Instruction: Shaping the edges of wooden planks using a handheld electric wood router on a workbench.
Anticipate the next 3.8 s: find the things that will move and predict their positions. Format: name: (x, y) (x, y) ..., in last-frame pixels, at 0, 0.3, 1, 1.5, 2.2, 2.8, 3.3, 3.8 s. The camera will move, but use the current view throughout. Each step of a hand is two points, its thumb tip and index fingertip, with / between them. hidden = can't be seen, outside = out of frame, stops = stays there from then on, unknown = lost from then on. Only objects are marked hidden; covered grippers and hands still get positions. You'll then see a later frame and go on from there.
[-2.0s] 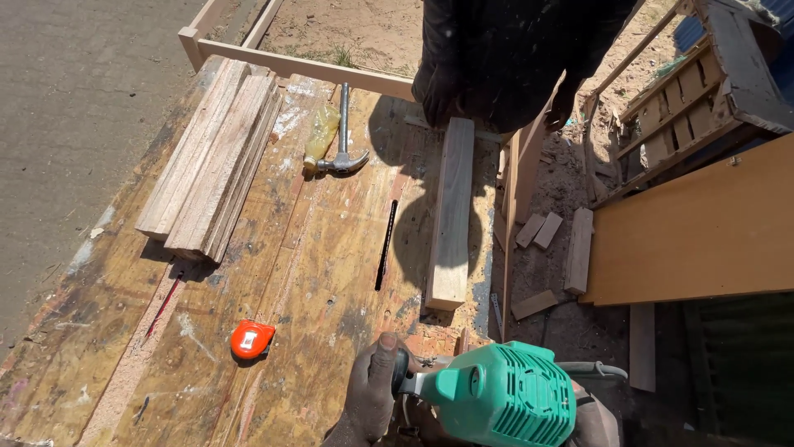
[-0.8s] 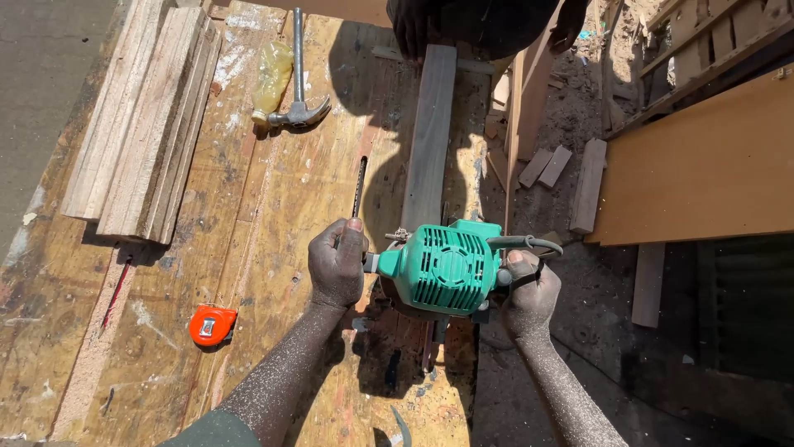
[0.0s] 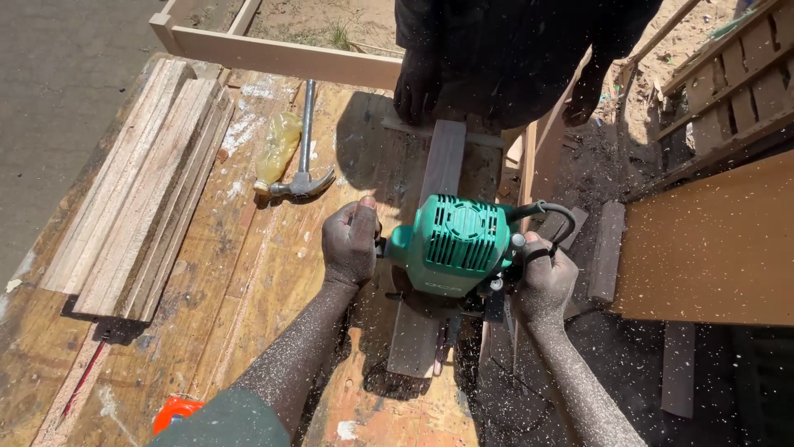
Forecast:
green electric wood router: (453, 252) (466, 186) (484, 67) (478, 83) (430, 353) (411, 385) (448, 164) (460, 72)
left hand: (366, 197)/(373, 233) (387, 136)/(390, 171) (421, 46)/(411, 47) (410, 43)/(400, 77) (321, 279)/(328, 321) (310, 321)/(317, 356) (365, 118)/(374, 155) (389, 39)/(397, 60)
right hand: (528, 236)/(521, 258) (533, 173)/(526, 196) (541, 51)/(573, 26) (543, 75)/(529, 96) (523, 337)/(513, 370) (504, 362)/(488, 380) (510, 154)/(504, 178) (513, 63)/(507, 86)

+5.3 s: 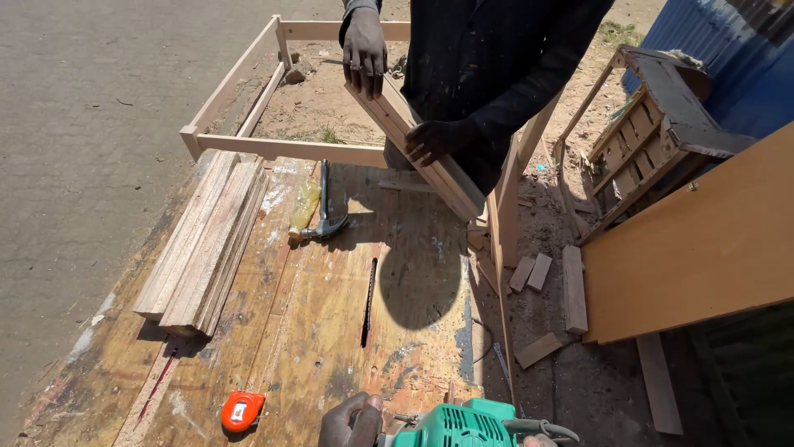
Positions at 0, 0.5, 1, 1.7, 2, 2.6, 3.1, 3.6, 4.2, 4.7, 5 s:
green electric wood router: (457, 431) (461, 443) (477, 440) (425, 350) (411, 320) (402, 318) (416, 240) (428, 168) (437, 142) (425, 211) (411, 302)
left hand: (376, 392)/(386, 407) (380, 389)/(368, 422) (393, 373)/(384, 410) (351, 299)/(342, 333) (342, 277)/(346, 311) (339, 277)/(347, 305) (360, 209)/(367, 234) (381, 145)/(385, 167) (389, 126)/(384, 143) (371, 179)/(372, 204) (342, 259)/(343, 290)

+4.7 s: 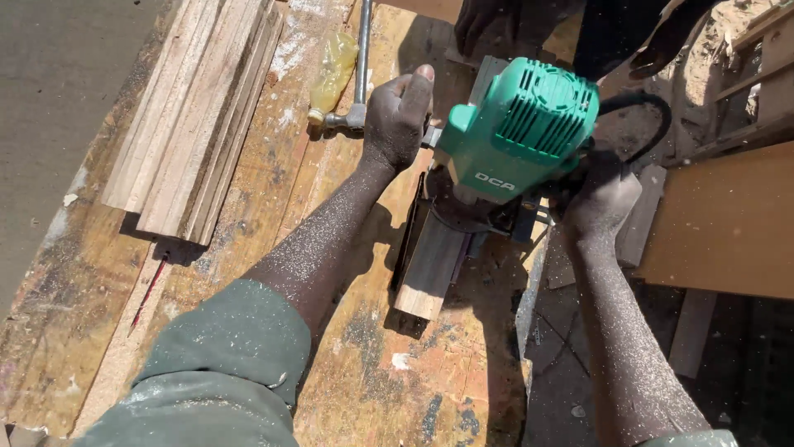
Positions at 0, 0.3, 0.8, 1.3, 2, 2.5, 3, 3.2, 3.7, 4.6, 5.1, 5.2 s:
green electric wood router: (511, 143) (458, 306) (440, 321) (511, 73) (521, 31) (462, 330) outside outside outside outside outside outside
left hand: (428, 67)/(421, 113) (357, 224)/(355, 268) (345, 242)/(353, 276) (438, 6)/(438, 54) outside/(429, 15) (350, 255)/(353, 295) outside outside outside outside outside outside
right hand: (609, 145)/(573, 177) (552, 305)/(539, 343) (527, 313)/(511, 342) (582, 71)/(567, 101) (594, 47)/(591, 74) (561, 315)/(559, 359) outside outside outside outside outside outside

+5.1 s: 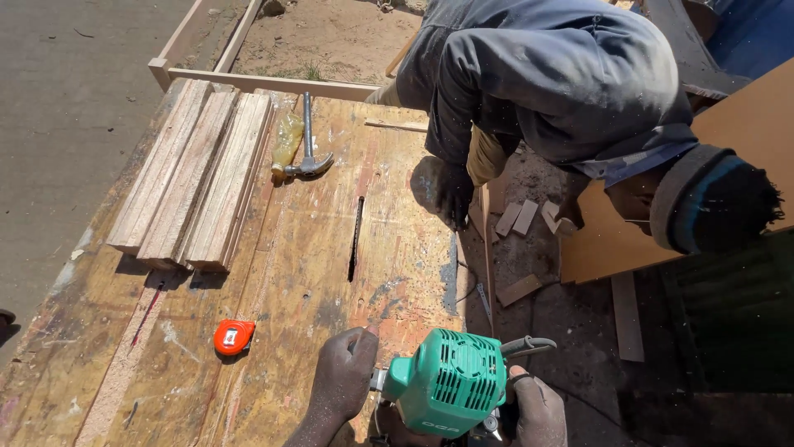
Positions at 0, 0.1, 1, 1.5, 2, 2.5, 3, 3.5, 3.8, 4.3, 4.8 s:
green electric wood router: (447, 387) (452, 387) (452, 380) (453, 378) (447, 335) (432, 277) (425, 253) (424, 277) (419, 247) (422, 276) (425, 260)
left hand: (374, 326)/(356, 362) (376, 326)/(357, 362) (378, 325)/(361, 363) (376, 322)/(363, 360) (357, 290)/(353, 326) (354, 237)/(350, 269) (353, 222)/(354, 260) (349, 227)/(358, 265) (355, 209)/(360, 244) (353, 230)/(360, 266) (356, 223)/(357, 253)
right hand: (514, 365)/(518, 406) (515, 366)/(517, 404) (516, 364)/(518, 398) (513, 366)/(516, 386) (516, 311)/(508, 339) (492, 256)/(487, 286) (487, 240)/(494, 272) (487, 257)/(488, 285) (473, 232)/(477, 257) (475, 257)/(478, 281) (478, 241)/(480, 267)

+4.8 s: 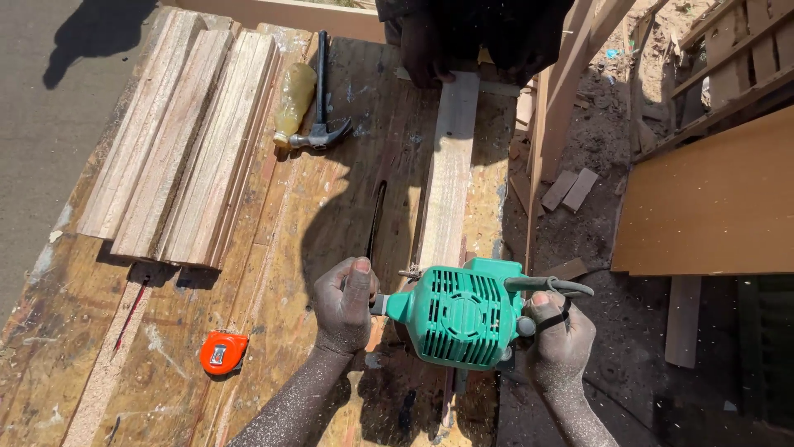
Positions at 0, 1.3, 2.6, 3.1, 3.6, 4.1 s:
green electric wood router: (459, 318) (499, 20) (454, 308) (453, 258) (481, 28) (485, 19)
left hand: (365, 261)/(365, 297) outside/(426, 14) (348, 237)/(346, 281) (362, 203)/(368, 238) outside/(404, 29) outside/(421, 6)
right hand: (539, 294)/(537, 329) (577, 31)/(582, 51) (538, 289)/(527, 321) (532, 241)/(529, 273) (537, 21)/(538, 43) (538, 15)/(535, 33)

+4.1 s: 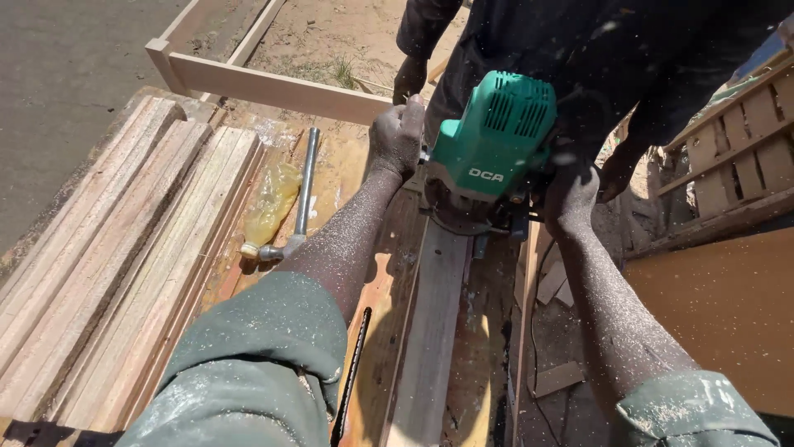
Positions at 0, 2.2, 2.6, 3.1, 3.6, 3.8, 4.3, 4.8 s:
green electric wood router: (494, 147) outside outside outside outside outside outside outside
left hand: (420, 98)/(422, 124) outside outside outside outside outside outside (302, 360)/(312, 403)
right hand: (552, 148)/(547, 164) outside outside outside outside outside outside outside

